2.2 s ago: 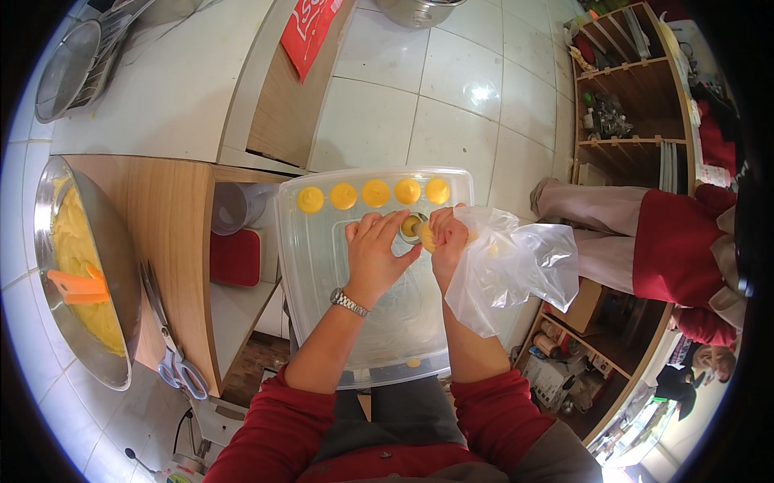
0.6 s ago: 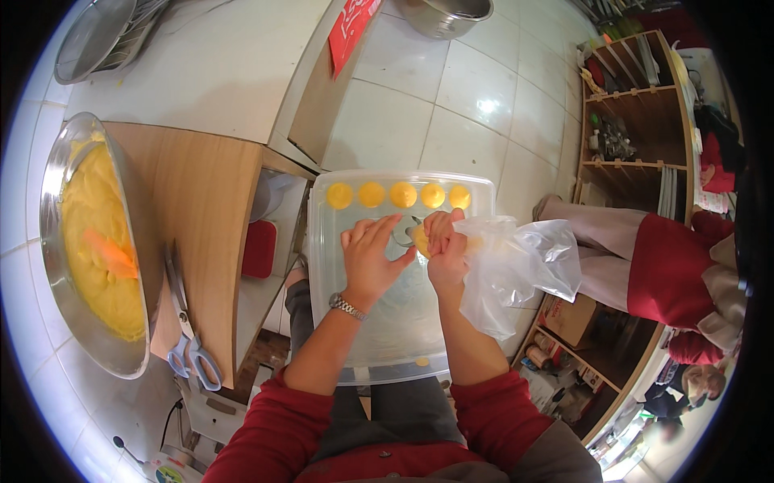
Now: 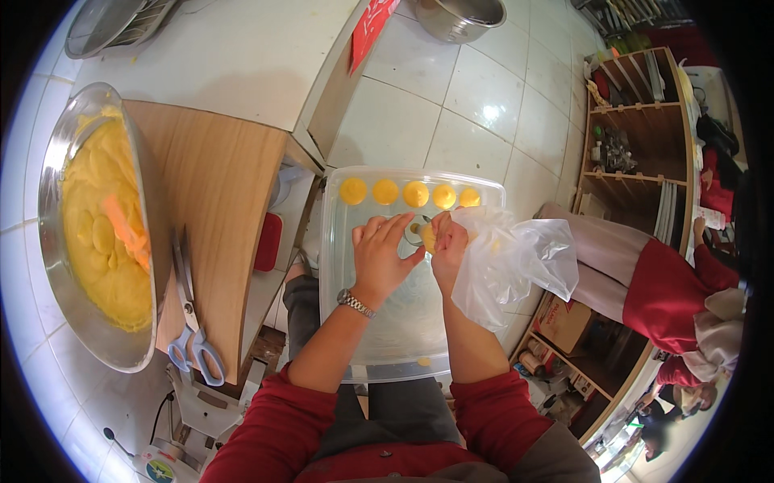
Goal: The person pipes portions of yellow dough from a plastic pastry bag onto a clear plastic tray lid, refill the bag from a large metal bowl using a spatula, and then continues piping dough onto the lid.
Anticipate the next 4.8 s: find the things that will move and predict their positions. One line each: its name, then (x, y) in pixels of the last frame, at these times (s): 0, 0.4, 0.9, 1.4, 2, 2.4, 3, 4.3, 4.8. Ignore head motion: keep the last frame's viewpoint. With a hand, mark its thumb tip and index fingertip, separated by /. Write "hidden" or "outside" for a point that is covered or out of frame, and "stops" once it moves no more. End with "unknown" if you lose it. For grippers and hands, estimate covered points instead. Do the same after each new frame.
small metal ring cutter: (415, 229) (415, 229) (416, 229) (417, 229) (395, 232) (387, 230) stops
clear pastry bag with metal nozzle: (476, 250) (476, 249) (476, 248) (476, 248) (512, 252) (515, 270) (499, 367) (464, 253) (463, 256)
clear plastic liner bag with yellow dough: (535, 252) (536, 254) (536, 254) (536, 255) (576, 268) (584, 280) (546, 341) (524, 254) (522, 264)
right hand: (443, 225)/(445, 242) (440, 226)/(445, 241) (441, 227)/(450, 240) (440, 225)/(449, 240) (547, 233)/(531, 262) (548, 246)/(531, 280) (436, 332)/(431, 329) (433, 202)/(418, 238) (432, 207)/(416, 239)

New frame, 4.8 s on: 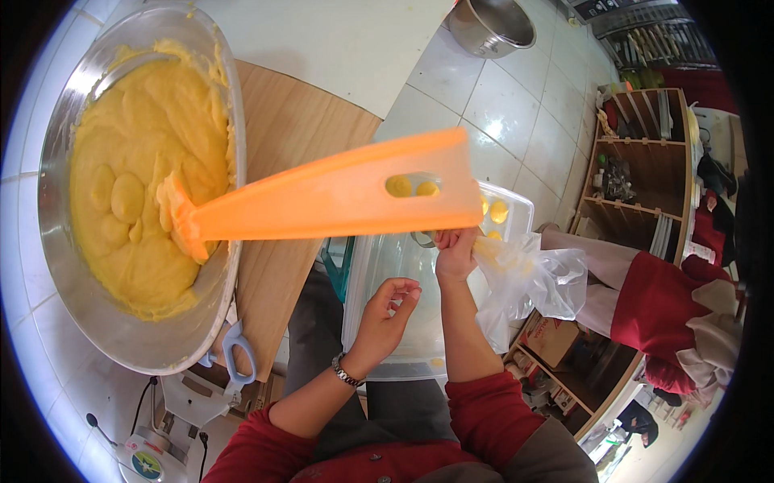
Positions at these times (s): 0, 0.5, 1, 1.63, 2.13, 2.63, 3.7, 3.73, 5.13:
small metal ring cutter: (423, 235) (423, 235) (423, 235) (423, 235) (430, 231) (394, 225) stops
clear pastry bag with metal nozzle: (496, 263) (495, 266) (495, 267) (503, 251) (531, 271) (533, 275) (496, 264) (496, 264) (519, 372)
clear plastic liner bag with yellow dough: (548, 275) (547, 281) (547, 283) (554, 277) (578, 295) (583, 297) (551, 274) (551, 273) (585, 380)
left hand: (417, 295)/(416, 287) (417, 297)/(418, 290) (418, 298)/(419, 290) (424, 269)/(410, 226) (433, 251)/(428, 217) (388, 247)/(387, 210) (401, 358)/(412, 348) (402, 357)/(412, 346) (522, 379)/(529, 358)
right hand: (473, 214)/(453, 243) (476, 213)/(457, 244) (478, 213)/(457, 245) (526, 231)/(510, 254) (555, 251)/(537, 277) (555, 255)/(539, 281) (473, 211)/(457, 242) (473, 210)/(457, 242) (442, 314)/(436, 314)

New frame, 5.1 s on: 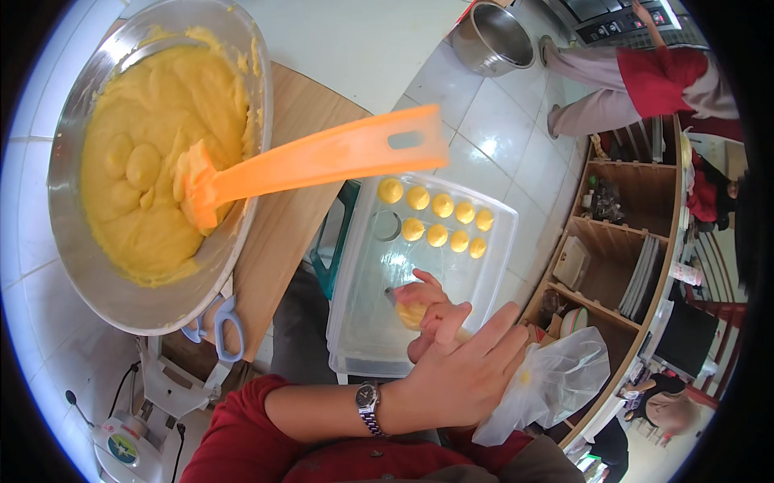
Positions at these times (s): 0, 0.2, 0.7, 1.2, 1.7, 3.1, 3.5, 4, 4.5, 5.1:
clear pastry bag with metal nozzle: (496, 362) (470, 315) (456, 265) (450, 266) (444, 266) (442, 269) (446, 271) (477, 256) (497, 270) (540, 449)
clear plastic liner bag with yellow dough: (561, 372) (550, 349) (506, 267) (501, 267) (500, 268) (501, 273) (502, 277) (531, 277) (549, 298) (532, 472)
left hand: (499, 370)/(506, 350) (499, 349)/(515, 326) (340, 390)/(342, 383) (328, 380)/(327, 374) (323, 377)/(323, 371) (323, 374)/(322, 369) (321, 370)/(320, 365) (315, 366)/(314, 361) (305, 360)/(304, 355) (275, 343)/(273, 332)
right hand: (423, 304)/(417, 305) (459, 270)/(432, 291) (424, 208)/(409, 239) (424, 209)/(409, 233) (416, 204)/(409, 231) (412, 203)/(407, 226) (415, 204)/(409, 227) (466, 212)/(444, 238) (536, 251)/(510, 276) (567, 438)/(546, 450)

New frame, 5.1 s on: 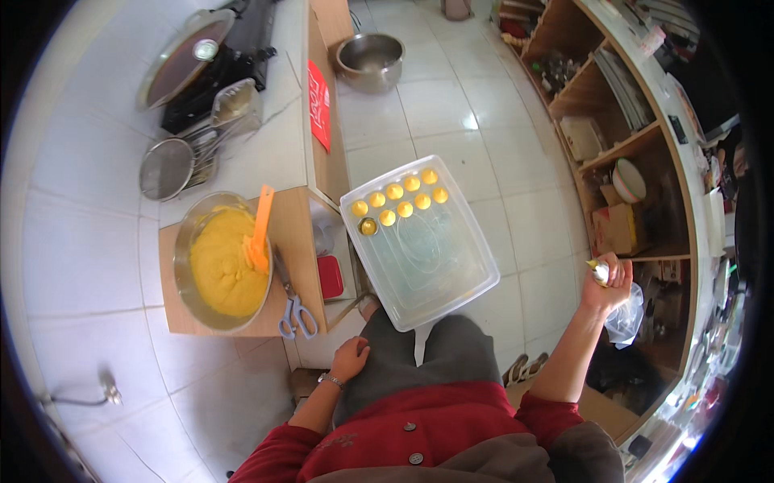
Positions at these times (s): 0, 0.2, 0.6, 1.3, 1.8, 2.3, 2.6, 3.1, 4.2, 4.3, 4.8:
clear pastry bag with metal nozzle: (611, 290) (644, 278) (691, 314) (677, 316) (162, 277) (116, 270) (96, 264) (97, 276) (153, 281) (157, 287) (175, 292)
clear plastic liner bag with yellow dough: (624, 318) (647, 305) (681, 325) (676, 315) (200, 191) (140, 205) (118, 202) (123, 205) (140, 260) (139, 256) (182, 268)
left hand: (367, 349)/(364, 343) (371, 362)/(367, 359) (393, 391)/(388, 390) (360, 391)/(358, 390) (144, 300)/(138, 283) (119, 255)/(124, 212) (93, 229)/(103, 201) (115, 293)/(97, 238) (157, 282)/(156, 260) (157, 284)/(157, 262) (174, 281)/(186, 259)
right hand: (628, 261)/(617, 287) (660, 245)/(649, 271) (709, 265)/(691, 286) (696, 241)/(675, 277) (181, 256)/(193, 270) (167, 274)/(184, 277) (155, 278)/(170, 260) (163, 238)/(148, 222) (176, 218)/(173, 224) (184, 224)/(177, 231) (175, 224)/(176, 235)

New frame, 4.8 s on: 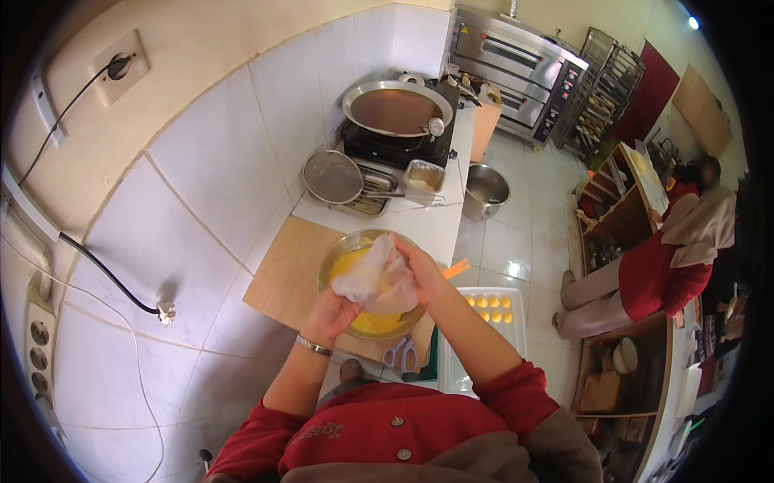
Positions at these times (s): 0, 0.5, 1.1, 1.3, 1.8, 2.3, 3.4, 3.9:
clear pastry bag with metal nozzle: (382, 285) (376, 288) (382, 282) (380, 287) (370, 281) (339, 273) (282, 271) (282, 271)
clear plastic liner bag with yellow dough: (366, 268) (373, 217) (387, 210) (392, 188) (381, 208) (498, 192) (386, 251) (368, 219)
left hand: (350, 272)/(366, 262) (349, 269)/(367, 262) (386, 292)/(385, 264) (400, 294)/(398, 260) (388, 298)/(389, 261) (359, 278)/(356, 252) (395, 261)/(394, 241) (384, 215)/(388, 215)
right hand: (393, 235)/(385, 243) (399, 258)/(383, 258) (383, 249)/(375, 253) (384, 266)/(377, 263) (386, 262)/(380, 247) (464, 192)/(457, 189) (380, 263)/(370, 247) (363, 250)/(357, 245)

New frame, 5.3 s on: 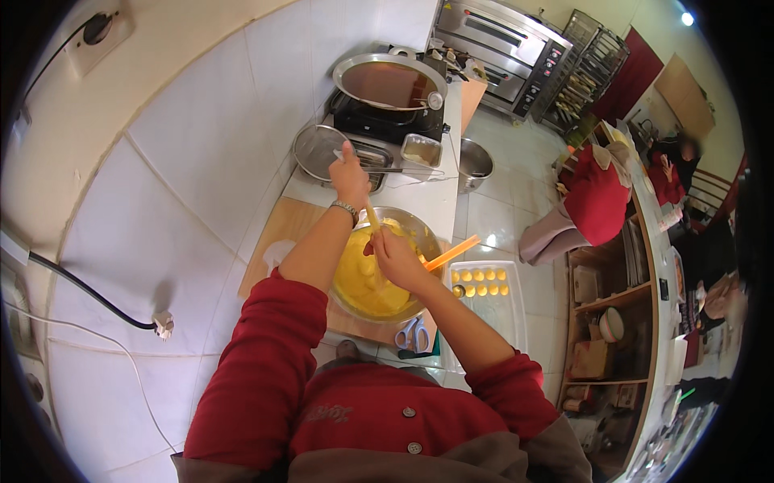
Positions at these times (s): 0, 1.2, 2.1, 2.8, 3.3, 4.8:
clear plastic liner bag with yellow dough: (368, 211) (367, 226) (379, 224) (434, 211) (429, 222) (408, 204)
left hand: (345, 142)/(357, 162) (350, 142)/(351, 172) (386, 187)/(377, 193) (236, 478)/outside outside outside
right hand: (375, 233)/(373, 246) (378, 286)/(382, 279) (385, 263)/(388, 258) (399, 256)/(404, 253) (388, 266)/(393, 262) (406, 260)/(405, 252)

